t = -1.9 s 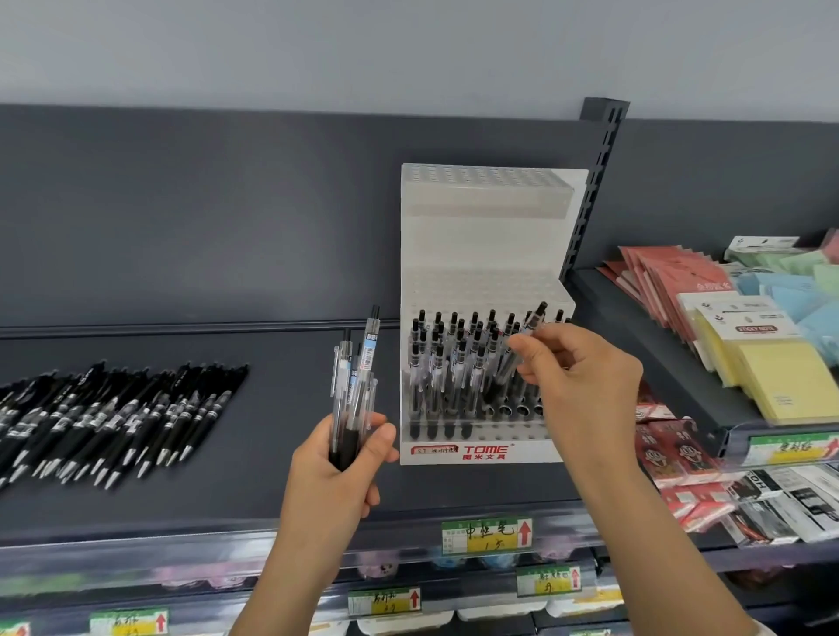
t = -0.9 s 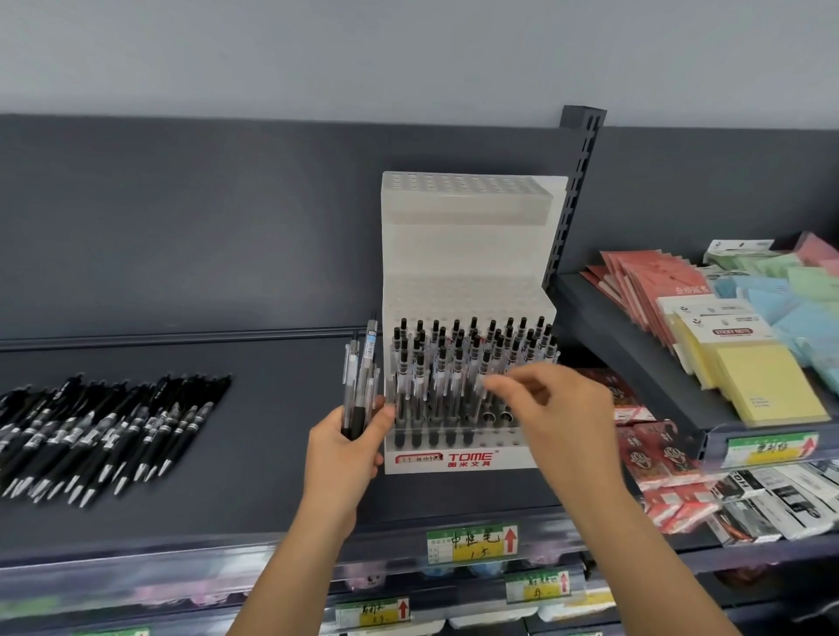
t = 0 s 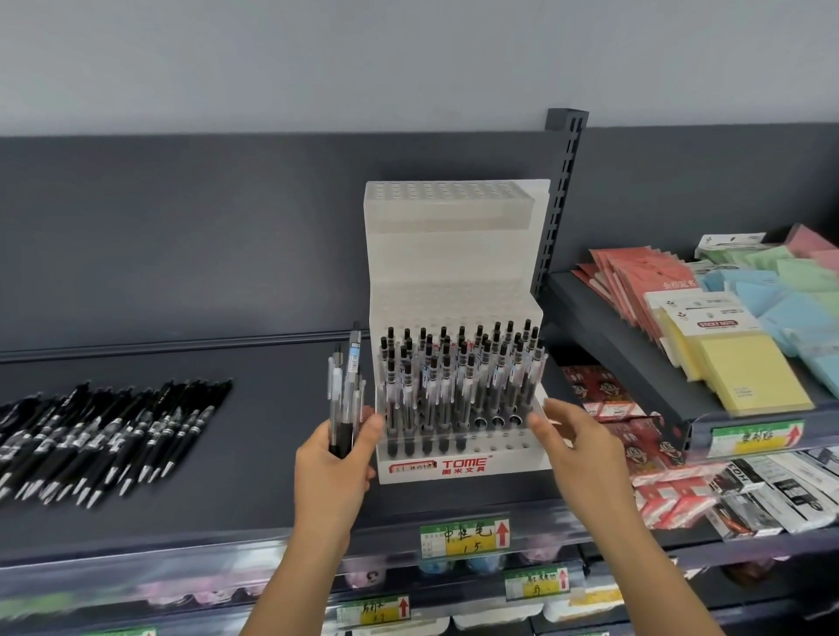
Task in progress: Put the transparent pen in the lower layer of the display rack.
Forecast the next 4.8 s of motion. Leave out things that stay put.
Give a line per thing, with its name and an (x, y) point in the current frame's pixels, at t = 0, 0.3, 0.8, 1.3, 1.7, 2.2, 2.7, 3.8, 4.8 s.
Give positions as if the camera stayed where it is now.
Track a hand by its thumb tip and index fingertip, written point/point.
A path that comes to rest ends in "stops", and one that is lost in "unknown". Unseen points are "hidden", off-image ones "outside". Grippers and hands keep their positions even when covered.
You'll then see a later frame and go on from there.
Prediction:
bunch of transparent pens: (345, 397) (358, 390) (375, 402) (342, 397) (344, 395) (394, 406) (361, 397) hidden hidden
transparent pen: hidden hidden (460, 410) (500, 369) (484, 395) stops
transparent pen: hidden hidden hidden (358, 399) (370, 414) (430, 423) (547, 367) hidden (505, 398)
transparent pen: hidden hidden hidden hidden hidden hidden hidden (499, 388) (520, 397)
transparent pen: hidden hidden hidden hidden hidden hidden hidden (421, 418) (382, 396)
left hand: (374, 412)/(373, 423) (375, 413)/(398, 419) (392, 432)/(398, 439) (355, 425)/(353, 437) (362, 414)/(371, 442) (413, 437)/(416, 445) (380, 425)/(368, 457) (425, 437)/(444, 446) (376, 416)/(408, 402)
right hand: (533, 410)/(541, 395) (491, 411)/(484, 405) (481, 402)/(467, 396) (512, 348)/(506, 340) (488, 379)/(484, 389) (435, 417)/(436, 411) (559, 349)/(555, 338) (508, 378)/(502, 378) (514, 384)/(527, 389)

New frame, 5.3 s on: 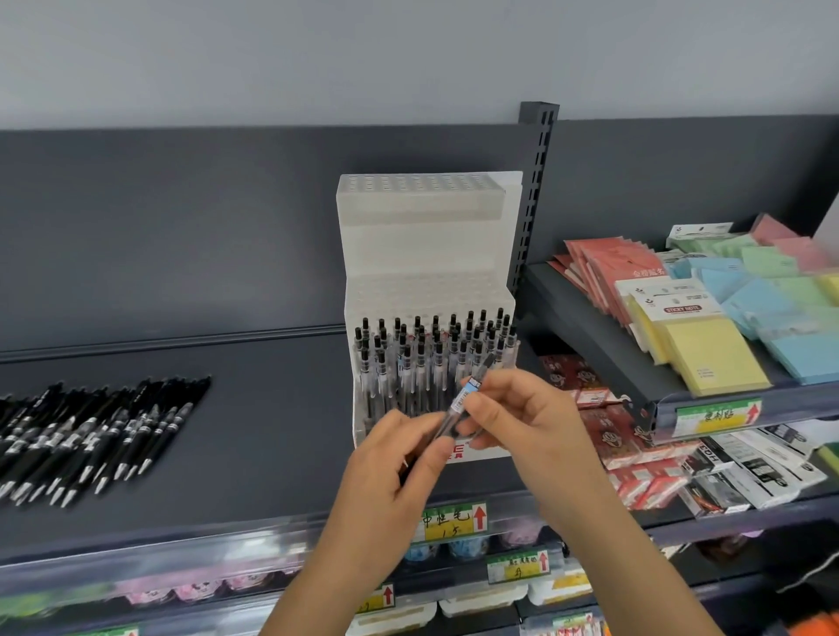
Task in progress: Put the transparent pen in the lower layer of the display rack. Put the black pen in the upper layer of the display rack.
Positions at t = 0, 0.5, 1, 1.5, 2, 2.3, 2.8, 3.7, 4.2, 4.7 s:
transparent pen: (452, 412) (567, 341) (512, 377) (514, 379) (514, 379) hidden hidden hidden hidden hidden
handful of black pens: hidden hidden hidden hidden hidden hidden (144, 429) (144, 429) (143, 430) (171, 421)
left hand: (455, 442)/(481, 425) (348, 402)/(349, 384) (367, 416)/(361, 392) (372, 416)/(358, 388) (126, 503)/(118, 472) outside outside outside outside outside
right hand: (463, 397)/(460, 389) (585, 315)/(595, 317) (508, 359)/(520, 367) (515, 352)/(528, 338) (206, 474)/(212, 440) (118, 448)/(147, 413) outside/(32, 396) (108, 423)/(194, 369) (120, 425)/(174, 399) (162, 398)/(189, 398)

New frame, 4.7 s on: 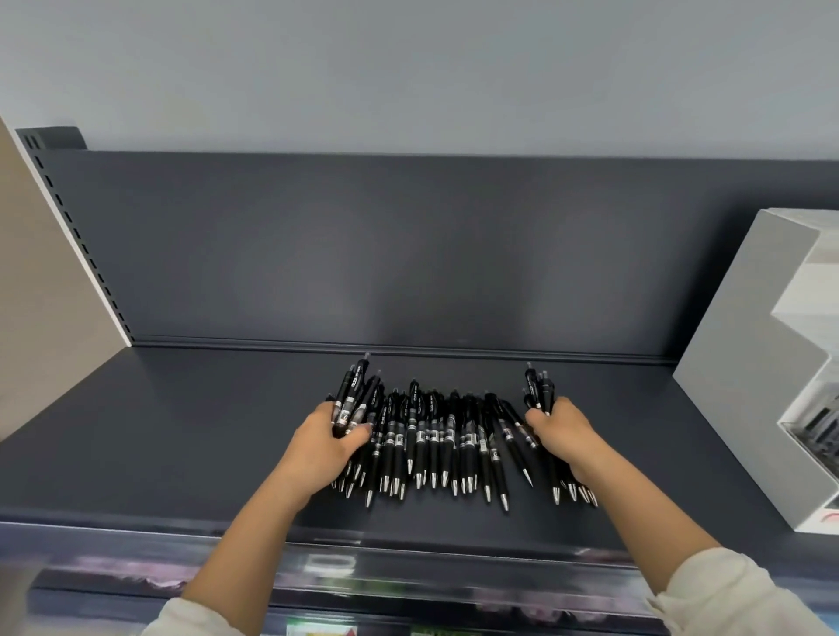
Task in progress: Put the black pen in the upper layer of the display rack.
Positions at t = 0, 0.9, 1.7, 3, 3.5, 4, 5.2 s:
bunch of black pens: (347, 413) (649, 487) outside (826, 317) outside outside outside
handful of black pens: (556, 435) (689, 481) hidden hidden hidden hidden hidden
black pen: hidden hidden outside (813, 288) outside outside outside
black pen: hidden hidden hidden hidden (829, 295) outside hidden
black pen: hidden hidden hidden hidden hidden (838, 277) outside
left hand: (368, 419)/(355, 417) (683, 488)/(664, 479) outside (812, 341)/(780, 327) outside/(814, 321) outside/(825, 317) outside
right hand: (530, 410)/(538, 413) (645, 428)/(624, 426) outside (826, 254)/outside outside outside outside

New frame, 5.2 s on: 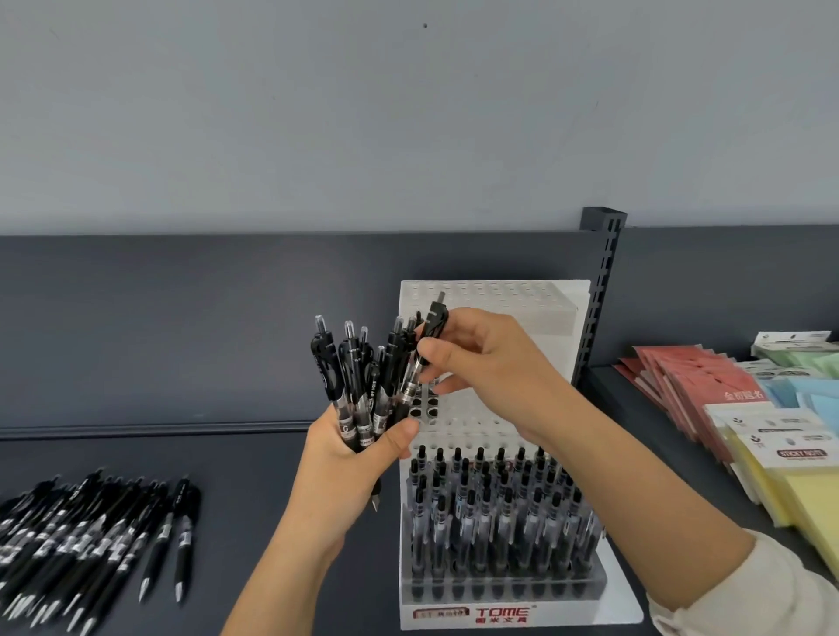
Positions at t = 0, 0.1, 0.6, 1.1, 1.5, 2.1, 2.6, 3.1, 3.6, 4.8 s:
bunch of black pens: (361, 407) (360, 405) (329, 405) (339, 405) (362, 401) (329, 392) (339, 395) (366, 392) (334, 395) (409, 377)
black pen: (417, 365) (426, 360) (466, 341) (451, 363) stops
black pen: hidden hidden hidden (384, 374) (411, 375) (496, 315) (472, 363) stops
black pen: hidden hidden hidden hidden hidden hidden (381, 370) (425, 370) (525, 300) hidden
left hand: (417, 416)/(403, 409) (413, 416)/(402, 399) (376, 407)/(364, 397) (385, 409)/(378, 398) (411, 408)/(400, 397) (366, 381)/(362, 412) (381, 391)/(383, 392) (416, 400)/(407, 390) (374, 386)/(378, 396) (457, 381)/(445, 412)
right hand: (418, 340)/(411, 341) (429, 335)/(422, 333) (467, 315)/(468, 324) (444, 344)/(460, 362) (403, 357)/(414, 357) (503, 287)/(508, 292) (467, 342)/(477, 349) (423, 356)/(435, 363) (544, 279)/(533, 280) (432, 356)/(449, 373)

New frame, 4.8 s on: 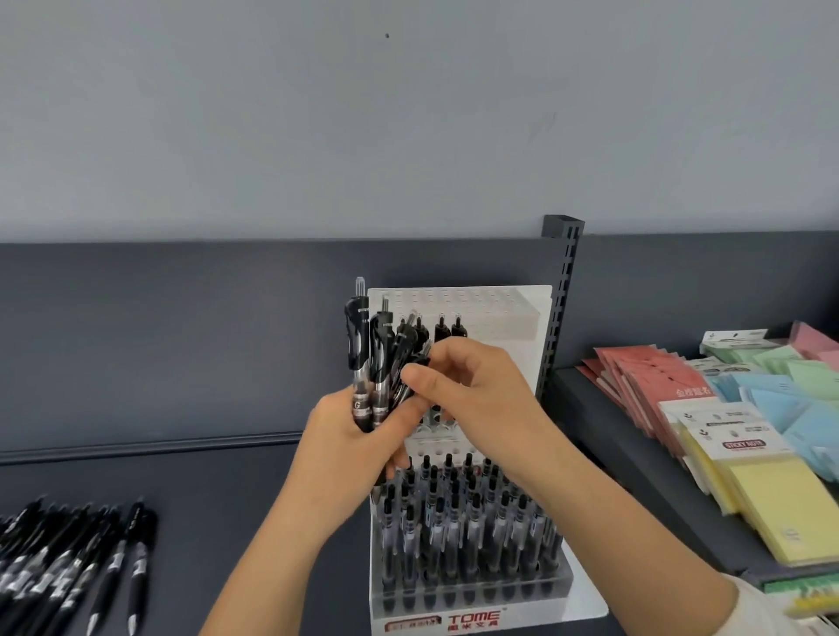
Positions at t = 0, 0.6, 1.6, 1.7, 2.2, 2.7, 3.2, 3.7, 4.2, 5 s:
bunch of black pens: (375, 387) (359, 391) (339, 388) (351, 388) (391, 398) (351, 406) (350, 407) (425, 379) hidden hidden
black pen: (405, 388) (437, 377) (472, 369) stops
black pen: hidden hidden (359, 382) (371, 383) (453, 379) (505, 337) (490, 368) stops
black pen: hidden hidden hidden hidden hidden hidden hidden (451, 372) (530, 340) (507, 368)
left hand: (423, 389)/(411, 421) (415, 398)/(411, 402) (358, 385)/(365, 388) (372, 389)/(376, 395) (428, 410)/(420, 412) (384, 409)/(372, 429) (378, 412)/(368, 435) (422, 390)/(421, 427) (370, 393)/(393, 421) (393, 388)/(389, 432)
right hand: (398, 364)/(414, 382) (443, 359)/(440, 320) (467, 346)/(481, 345) (476, 335)/(489, 330) (451, 354)/(445, 358) (509, 316)/(510, 312) (486, 353)/(494, 362) (423, 369)/(424, 380) (527, 320)/(533, 324) (463, 356)/(473, 355)

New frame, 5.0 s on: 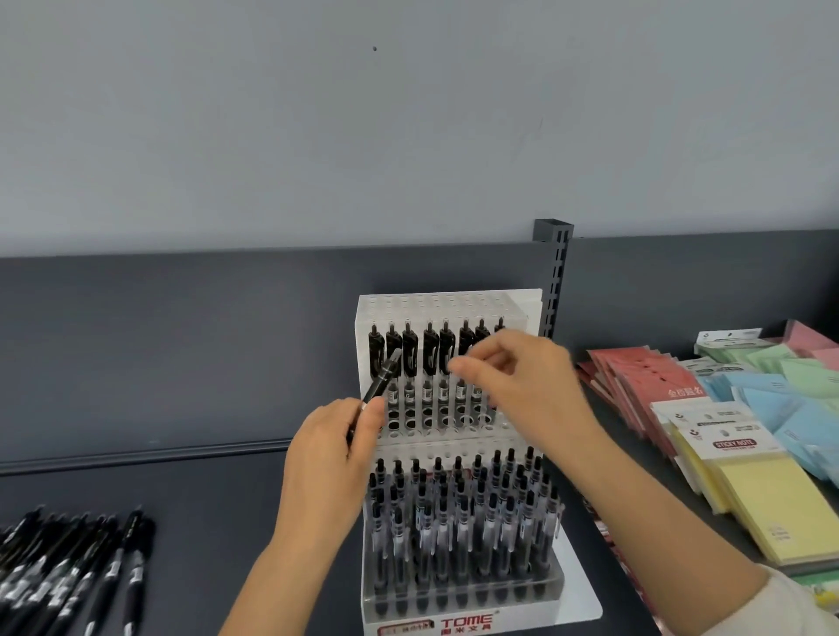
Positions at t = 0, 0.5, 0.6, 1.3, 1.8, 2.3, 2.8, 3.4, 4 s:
black pen: (367, 401) (554, 321) (555, 328) (514, 371) stops
handful of black pens: hidden hidden hidden hidden (130, 572) (130, 572) (122, 582) (111, 585) (158, 562)
left hand: (381, 393)/(379, 437) (391, 426)/(395, 421) (386, 430)/(391, 424) (375, 427)/(377, 415) outside outside outside outside outside
right hand: (450, 361)/(461, 360) (569, 284)/(568, 287) (559, 292)/(563, 296) (502, 344)/(524, 339) (134, 587)/(167, 522) (55, 590)/(140, 542) (52, 602)/(134, 557) (79, 582)/(93, 595) (107, 570)/(144, 545)

